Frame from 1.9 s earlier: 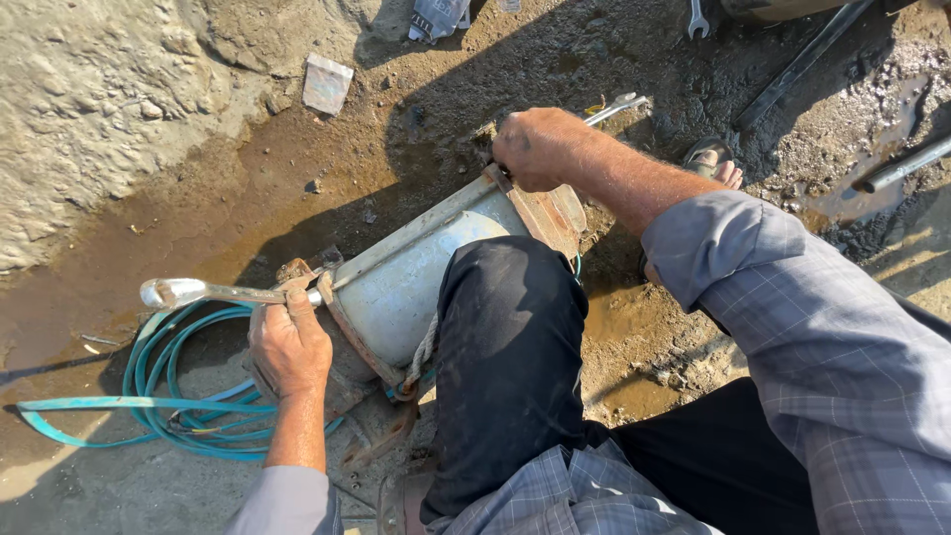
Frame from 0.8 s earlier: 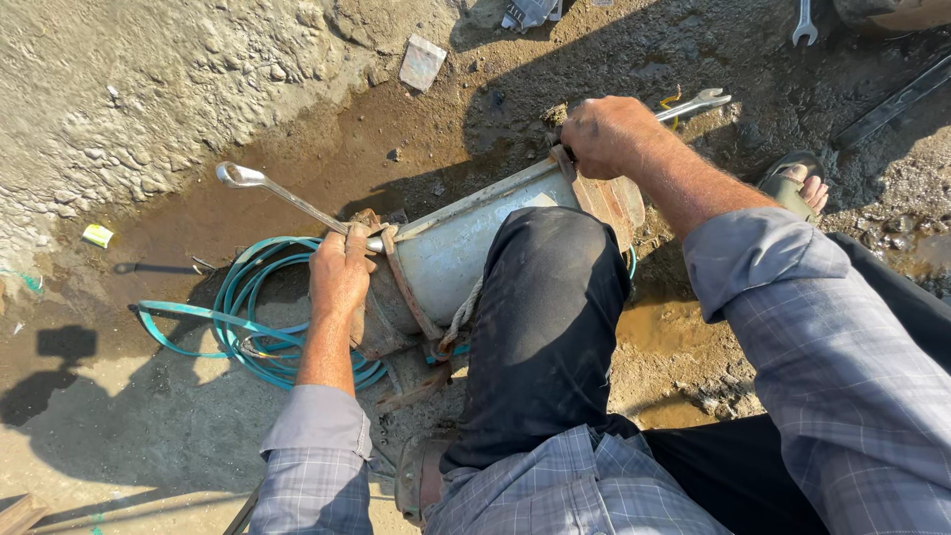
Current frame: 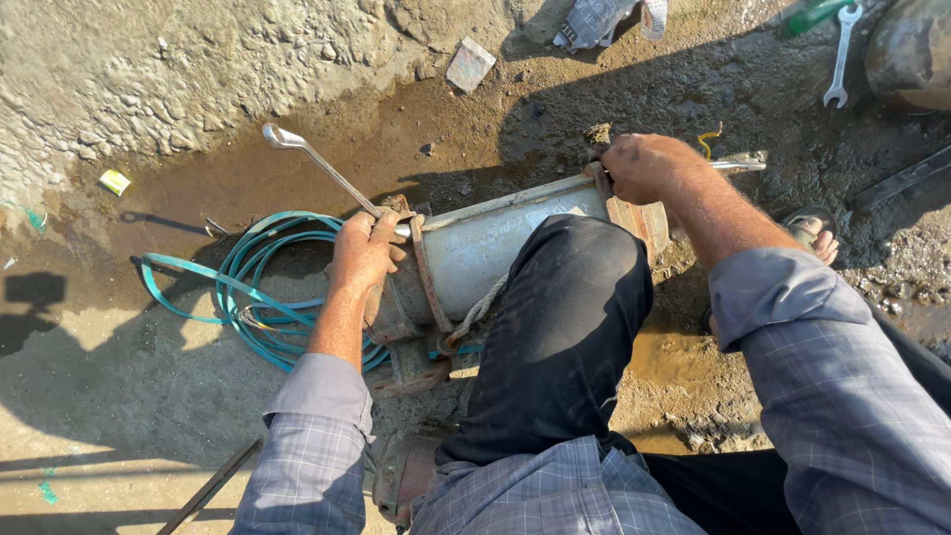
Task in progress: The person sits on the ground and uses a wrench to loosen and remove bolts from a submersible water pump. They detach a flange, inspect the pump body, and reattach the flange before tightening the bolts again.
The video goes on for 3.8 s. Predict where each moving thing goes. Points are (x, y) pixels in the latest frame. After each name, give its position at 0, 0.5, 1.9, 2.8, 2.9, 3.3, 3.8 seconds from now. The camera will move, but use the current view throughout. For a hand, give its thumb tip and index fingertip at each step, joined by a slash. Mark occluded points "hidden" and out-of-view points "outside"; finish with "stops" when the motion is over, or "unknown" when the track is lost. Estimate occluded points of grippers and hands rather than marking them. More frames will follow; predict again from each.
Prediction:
long offset ring wrench: (334, 175) (348, 158) (355, 161) (462, 182) (459, 172) (484, 104) (484, 104)
silver open-end wrench: (716, 165) (714, 142) hidden hidden hidden hidden (734, 145)
left hand: (394, 215)/(397, 222) (396, 205)/(397, 225) (400, 212)/(398, 225) (428, 184)/(423, 169) (425, 175)/(404, 151) (415, 244)/(411, 216) (414, 237)/(413, 215)
right hand: (620, 180)/(620, 178) (631, 173)/(626, 168) (623, 177)/(623, 176) (621, 171)/(626, 154) (619, 168)/(624, 156) (620, 166)/(621, 160) (632, 168)/(628, 154)

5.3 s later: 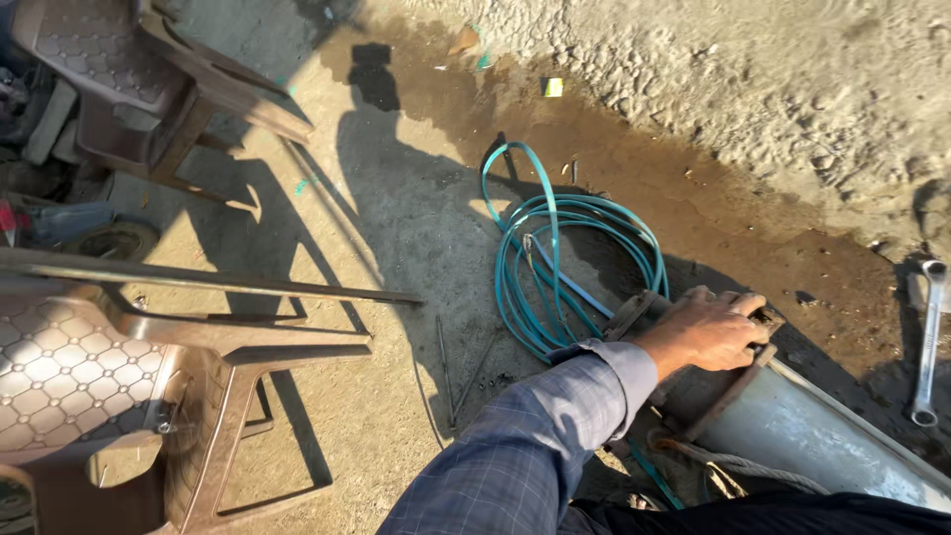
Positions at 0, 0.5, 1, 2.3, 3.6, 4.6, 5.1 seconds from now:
left hand: (751, 360)/(764, 340) (749, 362)/(764, 341) (752, 359)/(765, 339) (744, 345)/(758, 331) (787, 354)/(800, 339) (742, 337)/(750, 323) (747, 334)/(754, 322)

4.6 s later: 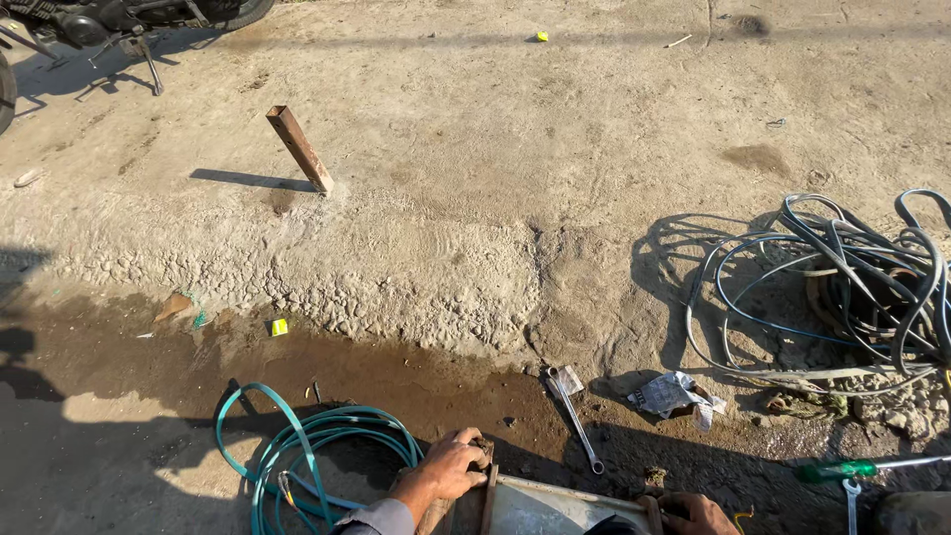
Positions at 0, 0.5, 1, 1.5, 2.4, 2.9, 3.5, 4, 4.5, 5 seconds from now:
long steel tie bolt: (568, 493) (568, 493) (568, 493) (568, 493) (568, 493) (568, 493) (568, 493) (568, 493) (595, 510) (679, 527)
left hand: (481, 481)/(482, 466) (483, 477)/(483, 465) (486, 481)/(486, 469) (487, 474)/(485, 464) (490, 472)/(487, 463) (485, 478)/(484, 467) (471, 487)/(476, 469) (469, 488)/(476, 471) (466, 463)/(464, 456) outside

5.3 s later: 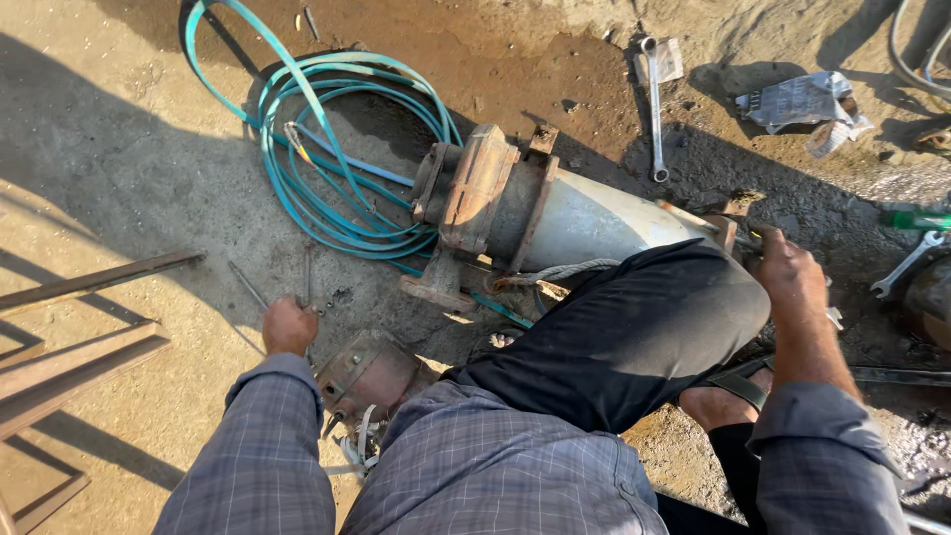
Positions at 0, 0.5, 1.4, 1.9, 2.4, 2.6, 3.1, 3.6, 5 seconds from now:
rusty submersible water pump: (580, 227) (580, 227) (580, 227) (580, 227) (580, 227) (580, 227) (580, 227) (580, 227) (647, 98)
long offset ring wrench: (655, 110) (655, 110) (655, 110) (655, 110) (656, 119) (657, 118) (935, 141) outside hidden
silver open-end wrench: (829, 315) outside (578, 234) (790, 196) (745, 184) (740, 170) hidden hidden hidden
long steel tie bolt: (713, 227) (796, 253) (330, 237) (313, 295) (313, 295) (313, 295) hidden hidden hidden
left hand: (317, 302)/(301, 301) (395, 286)/(385, 283) (317, 209)/(338, 223) (363, 276)/(329, 263) (416, 277)/(406, 268) (413, 279)/(406, 273) (375, 279)/(416, 273) (414, 201)/(439, 217) (464, 28)/(474, 59)
right hand: (748, 260)/(755, 227) (867, 276)/(865, 264) (481, 262)/(469, 223) (681, 155)/(706, 145) (647, 205)/(661, 182) (653, 180)/(650, 176) (950, 163)/(927, 161) outside (825, 246)/(821, 216)

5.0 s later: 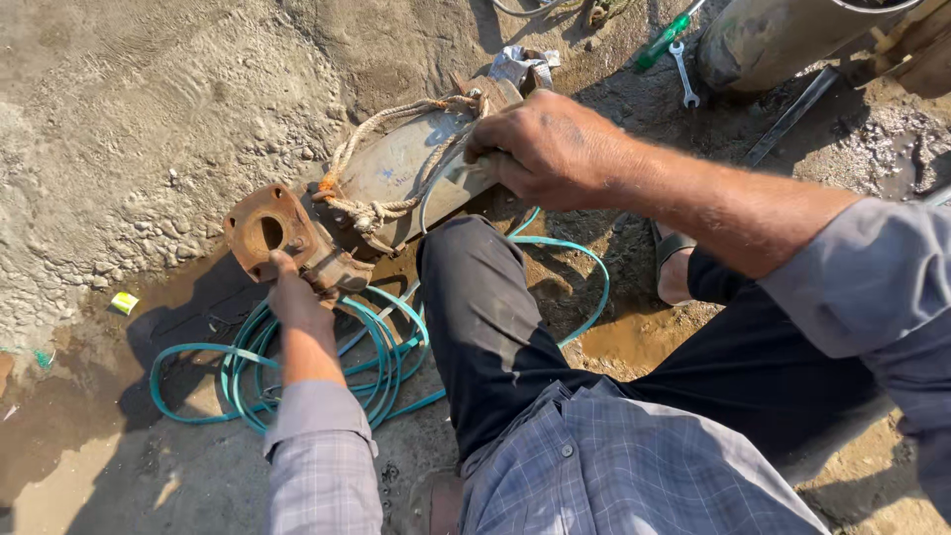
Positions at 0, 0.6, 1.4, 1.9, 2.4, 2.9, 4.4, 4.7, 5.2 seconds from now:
rusty submersible water pump: (389, 181) (404, 167) (390, 145) (407, 175) (409, 180) (410, 180) (407, 175) (404, 183) (411, 172)
long offset ring wrench: hidden (265, 216) (279, 243) (246, 233) (239, 224) (233, 227) (262, 235) stops
silver open-end wrench: hidden (576, 187) (542, 202) (526, 210) (518, 205) (513, 201) (526, 201) (514, 203) (528, 211)
left hand: (272, 249)/(300, 254) (294, 229)/(289, 231) (286, 251)/(269, 260) (260, 251)/(246, 251) (254, 249)/(241, 247) (245, 257)/(234, 254) (268, 254)/(242, 241) (268, 247)/(232, 235) (269, 242)/(235, 240)
right hand: (490, 166)/(479, 154) (610, 122)/(614, 126) (595, 239)/(617, 222) (527, 231)/(530, 242) (511, 232)/(518, 239) (505, 229)/(513, 229) (538, 227)/(538, 213) (514, 229)/(519, 228) (526, 228)/(525, 209)

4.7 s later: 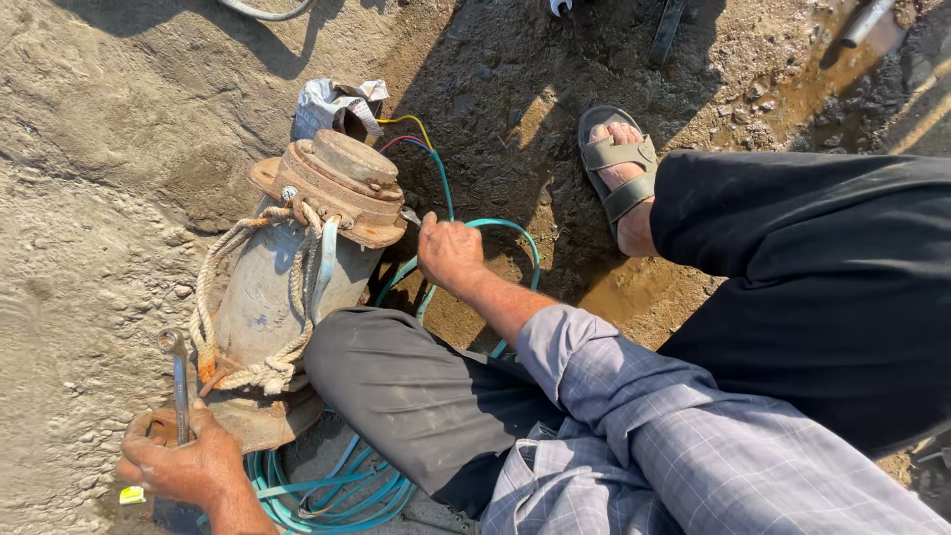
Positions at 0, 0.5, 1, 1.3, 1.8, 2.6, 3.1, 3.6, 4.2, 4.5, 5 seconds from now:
rusty submersible water pump: (282, 290) (282, 295) (276, 298) (276, 299) (279, 294) (271, 305) (278, 309) (271, 307) stops
long offset ring wrench: (181, 398) (182, 409) (177, 402) (173, 405) (174, 406) (165, 411) stops
silver open-end wrench: (416, 220) (435, 226) (416, 221) (419, 204) (481, 192) stops
left hand: (199, 412)/(154, 431) (194, 416)/(157, 443) (197, 433)/(158, 442) (192, 437)/(154, 443) (195, 436)/(158, 444) (196, 440)/(152, 451) (203, 433)/(154, 454) (193, 437)/(143, 453) (189, 430)/(131, 446) (189, 437)/(134, 452) (188, 429)/(134, 447)
right hand: (432, 240)/(438, 234) (443, 238)/(432, 217) (431, 239)/(433, 232) (434, 212)/(429, 199) (398, 216)/(400, 187) (398, 216)/(394, 187) (397, 219)/(388, 177) (396, 228)/(383, 181) (388, 221)/(395, 182) (400, 219)/(383, 180) (393, 229)/(384, 175)

